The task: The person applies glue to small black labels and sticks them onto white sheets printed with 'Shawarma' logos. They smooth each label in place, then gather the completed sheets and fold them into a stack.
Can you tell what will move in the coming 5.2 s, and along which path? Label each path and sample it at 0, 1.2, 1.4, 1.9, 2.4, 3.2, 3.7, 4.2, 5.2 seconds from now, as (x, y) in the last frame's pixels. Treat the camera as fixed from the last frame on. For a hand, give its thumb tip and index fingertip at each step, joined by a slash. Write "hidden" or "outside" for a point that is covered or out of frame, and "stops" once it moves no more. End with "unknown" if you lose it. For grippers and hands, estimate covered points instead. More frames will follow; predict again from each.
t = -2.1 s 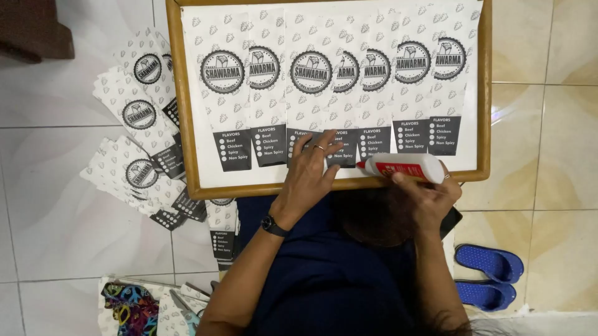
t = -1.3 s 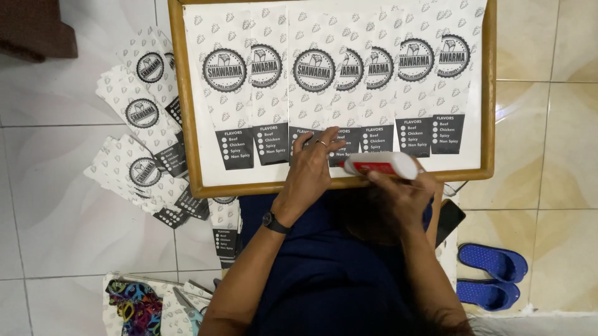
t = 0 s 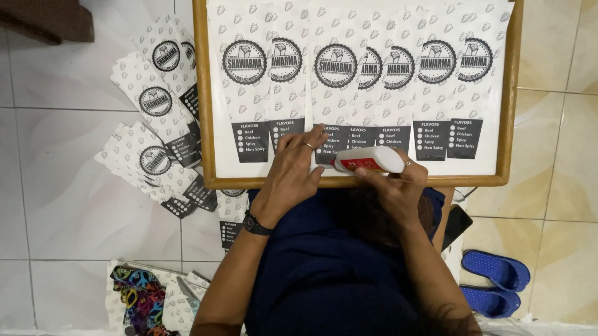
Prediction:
white glue bottle with red cap: (368, 161) (373, 160) (353, 159) (352, 160) (394, 161) (307, 152) (310, 152) (328, 150) (309, 142)
left hand: (321, 168)/(322, 127) (321, 162)/(314, 123) (313, 158)/(314, 123) (305, 150)/(314, 119) (306, 146)/(321, 129) (284, 174)/(275, 124) (286, 172)/(275, 125) (285, 162)/(275, 125) (244, 161)/(233, 129)
right hand: (357, 169)/(373, 160) (370, 171)/(386, 165) (345, 169)/(363, 159) (344, 170)/(357, 164) (393, 171)/(406, 162) (301, 162)/(315, 150) (302, 163)/(316, 152) (322, 159)/(337, 152) (302, 156)/(313, 145)

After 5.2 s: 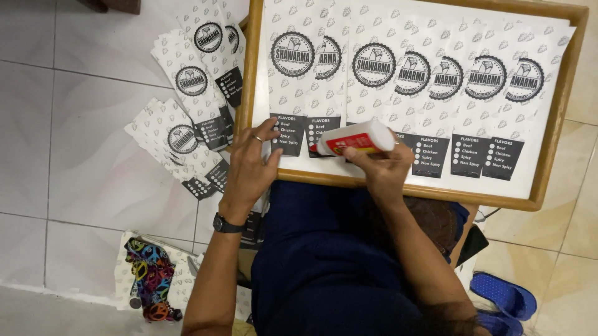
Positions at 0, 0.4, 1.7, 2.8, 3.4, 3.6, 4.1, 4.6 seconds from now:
white glue bottle with red cap: (355, 139) (300, 143) (306, 144) (441, 231) (395, 224) stops
left hand: (280, 151)/(277, 117) (277, 165)/(268, 117) (269, 150)/(267, 117) (301, 138)/(307, 118) (481, 186)/(494, 177) (503, 183)/(522, 173) (488, 181)/(501, 173) (493, 184)/(494, 177)
right hand: (341, 153)/(354, 144) (289, 156)/(303, 141) (295, 156)/(309, 143) (440, 233)/(452, 221) (506, 198)/(514, 194) (518, 183)/(524, 176) (529, 184)/(528, 181) (527, 185)/(527, 183)

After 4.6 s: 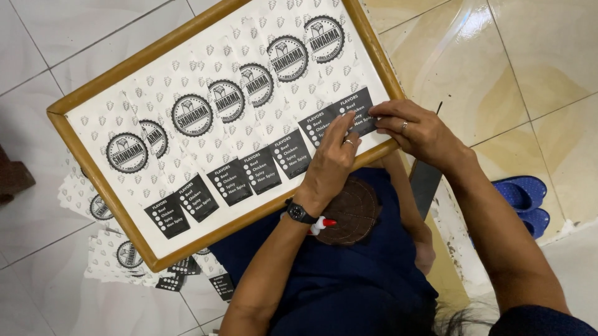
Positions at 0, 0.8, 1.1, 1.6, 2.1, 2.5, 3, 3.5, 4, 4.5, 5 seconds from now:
left hand: (359, 140)/(355, 134) (357, 136)/(354, 134) (355, 131)/(354, 134) (352, 129)/(352, 129) (364, 125)/(353, 118) (354, 131)/(350, 120) (322, 156)/(321, 142) (324, 155)/(320, 152) (321, 152)/(317, 150) (320, 148)/(318, 153) (318, 150)/(311, 149)
right hand: (375, 128)/(375, 125) (374, 125)/(375, 124) (372, 121)/(374, 122) (360, 121)/(370, 110) (368, 116)/(370, 108) (368, 122)/(369, 109) (349, 142)/(343, 139) (342, 143)/(341, 143) (340, 142)/(340, 142) (339, 135)/(345, 140) (334, 137)/(337, 131)

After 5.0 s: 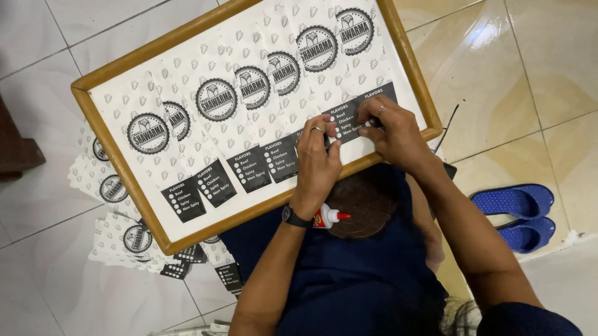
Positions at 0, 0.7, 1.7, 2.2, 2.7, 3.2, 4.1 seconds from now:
left hand: (340, 141)/(335, 140) (342, 139)/(335, 132) (313, 166)/(310, 155) (316, 169)/(313, 164) (311, 158)/(311, 164) (311, 159)/(305, 154) (311, 158)/(304, 151)
right hand: (358, 129)/(362, 123) (353, 131)/(361, 121) (333, 154)/(327, 151) (332, 156)/(330, 155) (329, 148)/(334, 153) (319, 154)/(328, 142) (322, 153)/(330, 140)

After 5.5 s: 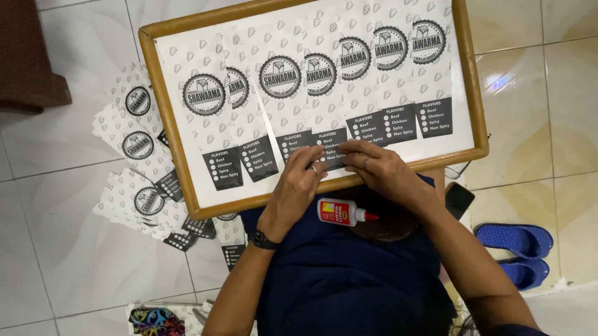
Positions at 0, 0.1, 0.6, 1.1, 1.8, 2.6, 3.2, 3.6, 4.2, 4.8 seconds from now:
left hand: (328, 171)/(327, 166) (327, 171)/(324, 168) (326, 163)/(322, 167) (323, 165)/(320, 161) (325, 162)/(321, 156) (293, 175)/(291, 165) (294, 176)/(288, 173) (294, 177)/(290, 175) (292, 176)/(290, 174) (291, 173)/(291, 176)
right hand: (344, 165)/(341, 163) (345, 165)/(342, 165) (342, 157)/(348, 162) (342, 159)/(343, 149) (337, 161)/(342, 150) (313, 167)/(308, 163) (310, 169)/(309, 163) (312, 169)/(313, 169) (309, 170)/(312, 166) (311, 163)/(316, 168)

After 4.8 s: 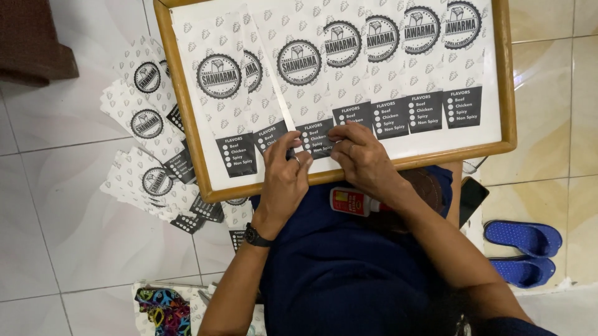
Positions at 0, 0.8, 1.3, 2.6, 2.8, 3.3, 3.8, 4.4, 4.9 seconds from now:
printed shawarma paper wrapper: (257, 91) (257, 91) (257, 91) (268, 91) stops
left hand: (309, 158)/(308, 161) (308, 157)/(301, 148) (312, 154)/(303, 141) (273, 172)/(270, 166) (277, 173)/(272, 165) (271, 163)/(271, 167) (273, 163)/(264, 164) (286, 157)/(265, 152) (269, 162)/(261, 150)
right hand: (329, 149)/(334, 154) (332, 150)/(335, 144) (326, 148)/(333, 142) (292, 155)/(289, 156) (291, 158)/(290, 156) (289, 151)/(291, 152) (290, 148)/(293, 149) (291, 153)/(292, 146) (291, 153)/(288, 147)

